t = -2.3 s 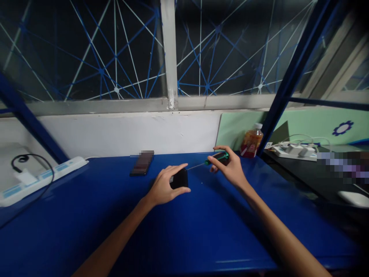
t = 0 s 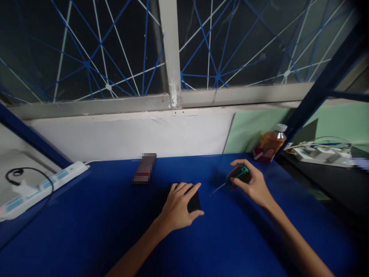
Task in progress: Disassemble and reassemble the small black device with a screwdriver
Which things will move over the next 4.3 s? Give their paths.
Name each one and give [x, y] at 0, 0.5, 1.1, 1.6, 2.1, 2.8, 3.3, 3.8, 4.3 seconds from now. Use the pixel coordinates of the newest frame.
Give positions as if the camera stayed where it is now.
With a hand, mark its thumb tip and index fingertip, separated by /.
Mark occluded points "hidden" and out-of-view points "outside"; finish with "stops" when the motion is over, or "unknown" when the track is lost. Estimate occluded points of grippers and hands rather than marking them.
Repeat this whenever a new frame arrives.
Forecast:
green and black screwdriver: [231, 178] [227, 172] [221, 179] stops
left hand: [204, 214]/[202, 184] [205, 206]/[204, 186] [199, 195]/[196, 188] [195, 190]/[193, 191] [194, 190]/[195, 190] [192, 190]/[196, 189] [192, 189]/[197, 189] [192, 189]/[198, 188] [192, 190]/[199, 186]
right hand: [231, 178]/[233, 166] [227, 172]/[230, 161] [224, 177]/[227, 168] [223, 177]/[227, 169] [223, 177]/[227, 169] [222, 178]/[227, 170] stops

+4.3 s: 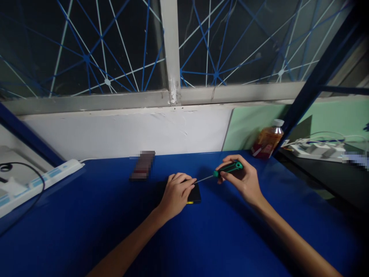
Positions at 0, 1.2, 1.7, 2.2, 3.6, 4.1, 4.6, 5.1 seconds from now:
small black device: [191, 192] [191, 193] [191, 193] [191, 193] [187, 180] stops
green and black screwdriver: [220, 172] [220, 173] [219, 173] [219, 173] [230, 167] [227, 170] stops
left hand: [192, 185]/[199, 181] [194, 185]/[195, 186] [193, 186]/[196, 188] [193, 186]/[196, 188] [198, 190]/[192, 168] stops
right hand: [222, 171]/[228, 162] [222, 172]/[226, 163] [221, 173]/[226, 163] [221, 173]/[225, 163] [234, 166]/[238, 157] [231, 168]/[235, 159] [227, 164]/[231, 155] [229, 163]/[231, 155]

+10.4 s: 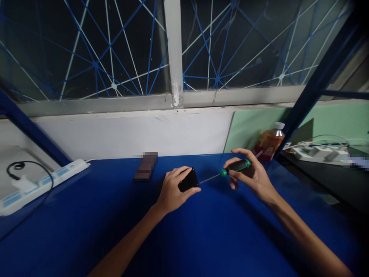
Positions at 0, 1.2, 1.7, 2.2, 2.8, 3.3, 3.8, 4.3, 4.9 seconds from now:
small black device: [187, 181] [187, 179] [187, 181] [189, 185] [190, 192] stops
green and black screwdriver: [227, 171] [225, 170] [228, 169] [228, 168] [225, 180] [221, 183] stops
left hand: [200, 189]/[194, 170] [198, 188]/[192, 169] [198, 190]/[193, 170] [201, 194]/[198, 173] [202, 204]/[200, 181] [201, 207]/[198, 184] stops
right hand: [231, 169]/[235, 153] [229, 170]/[232, 157] [229, 165]/[234, 164] [230, 162]/[236, 164] [230, 179]/[227, 180] [221, 187]/[227, 187] [217, 184]/[224, 187] [217, 185]/[221, 185] [217, 187]/[223, 184]

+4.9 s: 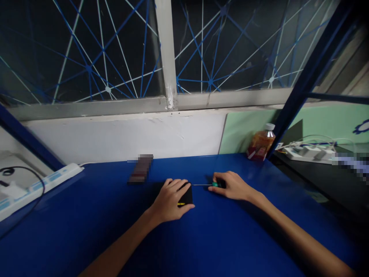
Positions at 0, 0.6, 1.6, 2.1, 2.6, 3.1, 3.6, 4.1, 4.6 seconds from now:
left hand: [194, 206]/[193, 185] [194, 206]/[194, 185] [194, 206]/[194, 185] [195, 207]/[194, 186] [195, 207]/[193, 185] [194, 207]/[193, 186] [194, 207]/[194, 186] [195, 208]/[196, 187] [200, 212]/[200, 189]

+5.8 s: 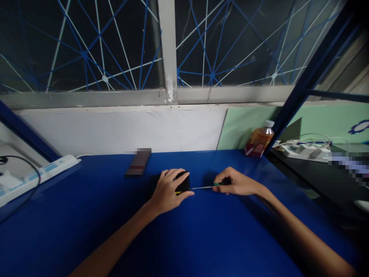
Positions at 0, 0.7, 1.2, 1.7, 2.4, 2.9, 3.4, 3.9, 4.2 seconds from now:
left hand: [193, 192]/[191, 174] [193, 193]/[191, 175] [190, 192]/[188, 176] [190, 193]/[188, 176] [188, 193]/[190, 176] [186, 193]/[190, 176] [185, 194]/[187, 173] [188, 193]/[191, 173] [189, 194]/[191, 173]
right hand: [216, 189]/[216, 194] [213, 190]/[222, 197] [207, 194]/[217, 193] [207, 193]/[214, 193] [210, 192]/[212, 188] [208, 188]/[214, 191] [208, 193]/[214, 190] [212, 191]/[217, 187] [214, 186]/[215, 186]

